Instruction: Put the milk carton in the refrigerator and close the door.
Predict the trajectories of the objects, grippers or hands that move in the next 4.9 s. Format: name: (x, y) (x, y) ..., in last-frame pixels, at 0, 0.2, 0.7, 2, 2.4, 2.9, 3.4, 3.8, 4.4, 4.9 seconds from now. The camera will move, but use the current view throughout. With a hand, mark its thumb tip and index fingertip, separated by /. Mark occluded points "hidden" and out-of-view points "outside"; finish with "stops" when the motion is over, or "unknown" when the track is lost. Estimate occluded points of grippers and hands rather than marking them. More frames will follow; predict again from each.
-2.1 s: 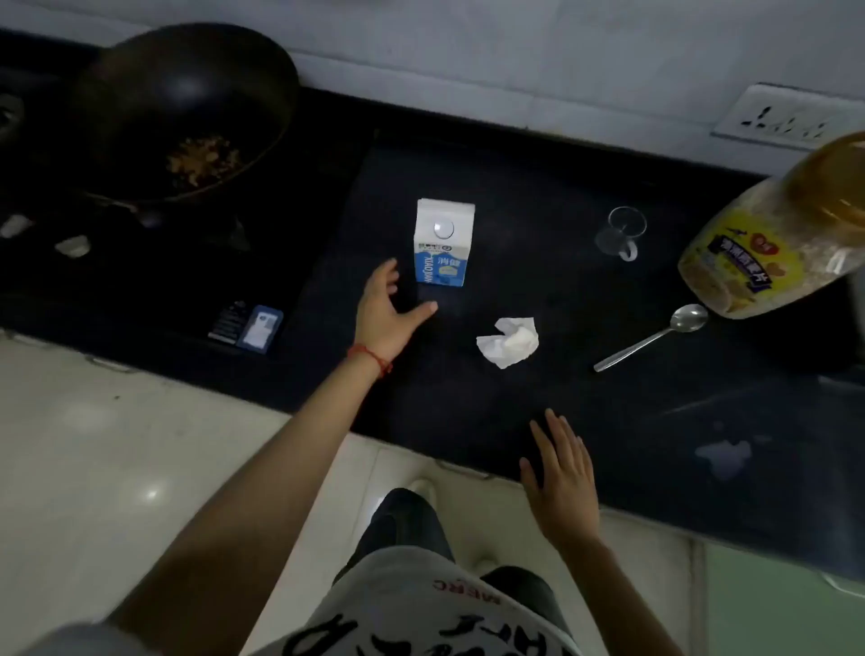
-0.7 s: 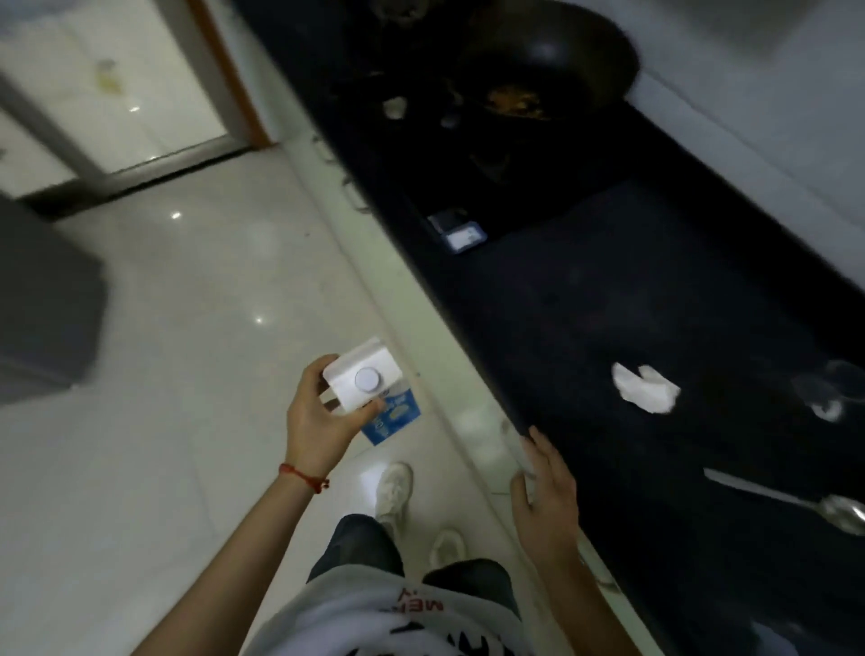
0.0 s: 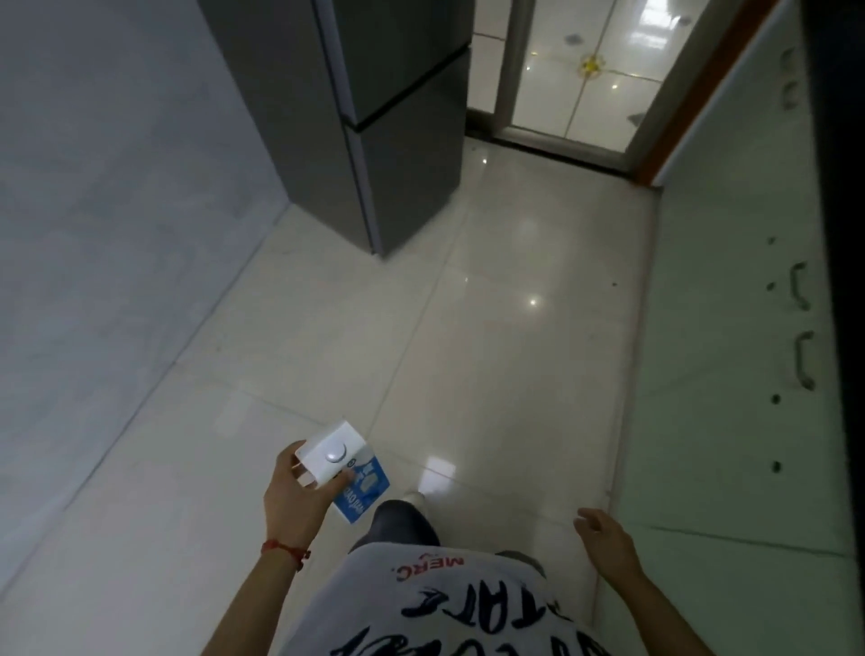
white and blue milk carton: (345, 469) (328, 378) (311, 231) outside outside outside outside outside outside outside
gray upper refrigerator door: (401, 47) (401, 47) (401, 47) outside outside outside outside outside outside outside
left hand: (354, 473)/(315, 441) (334, 379)/(297, 353) (316, 222)/(279, 210) outside outside outside outside outside outside outside
right hand: (577, 521)/(578, 514) (547, 449)/(549, 446) (486, 279)/(488, 283) outside outside outside outside outside outside outside

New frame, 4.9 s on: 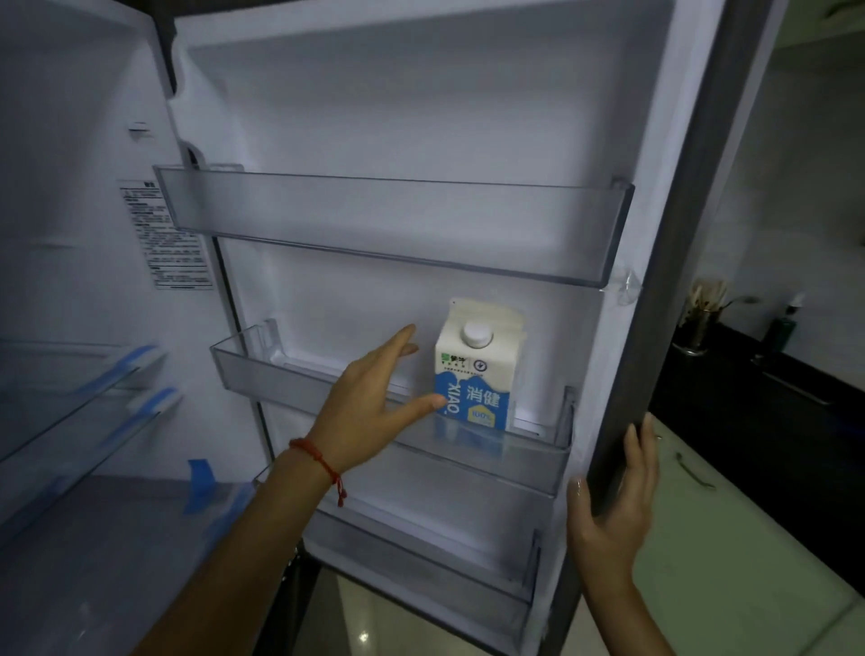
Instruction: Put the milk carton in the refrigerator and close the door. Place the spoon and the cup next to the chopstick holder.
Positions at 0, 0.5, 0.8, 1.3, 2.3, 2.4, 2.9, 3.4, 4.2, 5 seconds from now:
gray upper refrigerator door: (432, 298) (395, 333) (332, 427) outside outside outside outside hidden hidden hidden
left hand: (452, 400)/(416, 324) (344, 456)/(344, 419) (221, 552)/(250, 448) unknown
right hand: (579, 465)/(623, 422) (560, 568)/(606, 504) outside/(618, 607) outside outside outside outside unknown

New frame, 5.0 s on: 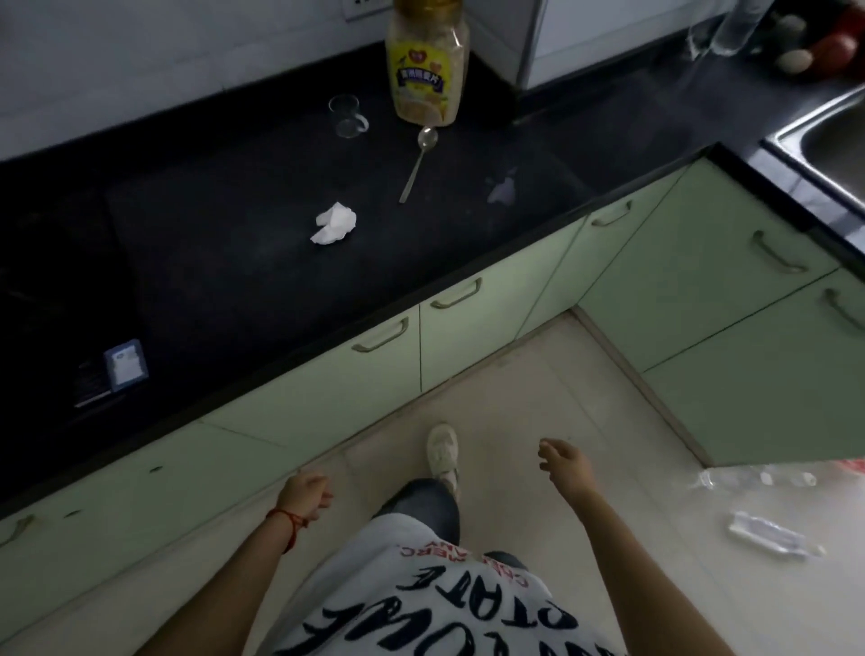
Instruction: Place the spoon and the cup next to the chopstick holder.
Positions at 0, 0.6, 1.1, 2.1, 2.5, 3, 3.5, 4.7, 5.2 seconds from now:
metal spoon: (418, 162) (418, 162) (418, 162) (439, 166) (441, 168) (411, 190) (299, 408) outside outside
small clear cup with handle: (347, 116) (347, 116) (347, 116) (348, 112) (350, 113) (318, 156) (177, 521) outside hidden
left hand: (326, 479)/(333, 485) (397, 366)/(406, 368) (398, 355)/(403, 355) (363, 113)/(361, 126) (363, 109)/(372, 119) (332, 168)/(347, 159) (217, 530)/(240, 509) outside unknown
right hand: (540, 445)/(538, 444) (540, 320)/(535, 323) (434, 111)/(429, 107) (445, 120)/(439, 118) (446, 123)/(439, 121) (401, 133)/(394, 132) (233, 352)/(225, 355) outside outside

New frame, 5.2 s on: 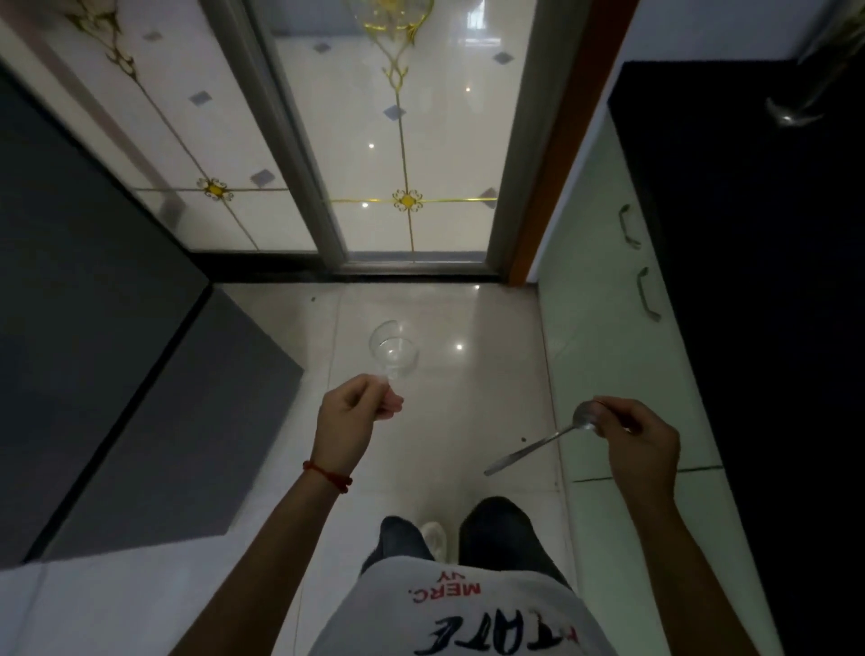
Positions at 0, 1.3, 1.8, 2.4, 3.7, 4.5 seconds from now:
metal spoon: (543, 441) (658, 157) (823, 51) outside outside outside
small clear cup with handle: (393, 348) (642, 32) (722, 28) (728, 27) (765, 65) (752, 68)
left hand: (380, 380)/(399, 396) (615, 59)/(613, 65) (687, 52)/(692, 58) (695, 51)/(702, 56) (740, 88)/(749, 87) (693, 106)/(700, 107)
right hand: (587, 410)/(589, 401) (727, 113)/(730, 109) outside outside (762, 126)/(774, 141) (742, 159)/(763, 165)

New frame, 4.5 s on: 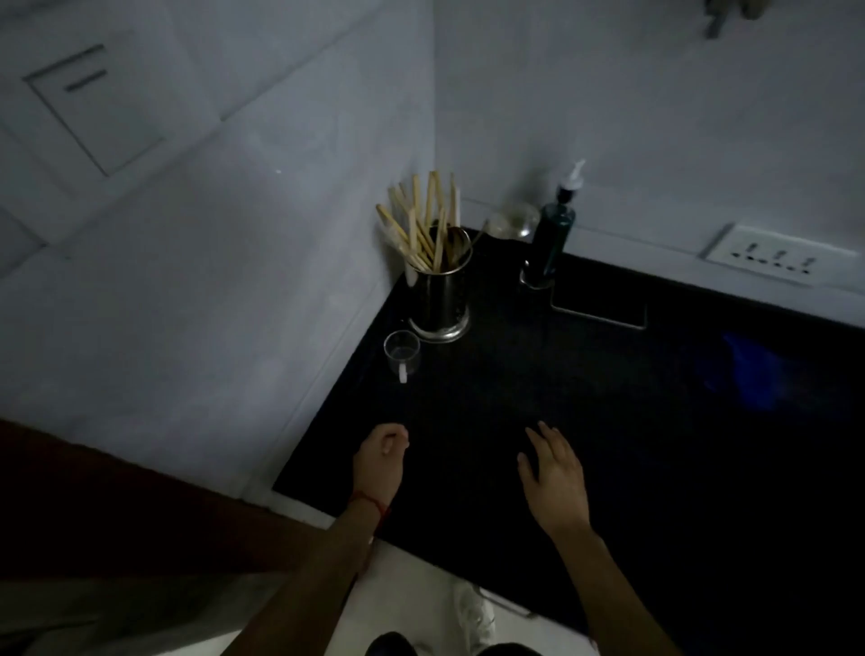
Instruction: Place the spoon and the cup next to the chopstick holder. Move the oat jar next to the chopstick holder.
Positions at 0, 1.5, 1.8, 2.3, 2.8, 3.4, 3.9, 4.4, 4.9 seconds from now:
left hand: (403, 436)/(412, 432) outside outside unknown
right hand: (521, 450)/(528, 423) outside unknown

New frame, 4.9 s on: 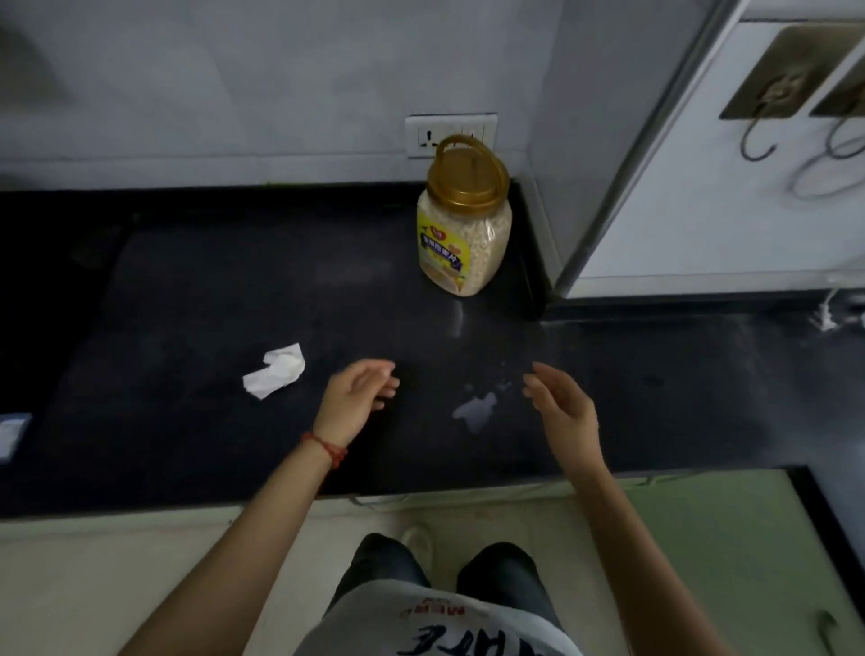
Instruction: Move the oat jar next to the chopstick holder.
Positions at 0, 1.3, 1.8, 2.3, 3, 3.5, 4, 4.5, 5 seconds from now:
oat jar with gold lid and yellow label: (464, 226) (459, 252) (445, 289) (269, 504) outside outside outside outside outside
left hand: (382, 370)/(395, 367) (449, 281)/(425, 225) (436, 283)/(403, 269) (245, 540)/(210, 524) outside outside unknown
right hand: (529, 382)/(526, 366) (459, 282)/(484, 235) (456, 308)/(464, 268) (289, 521)/(268, 441) outside outside unknown

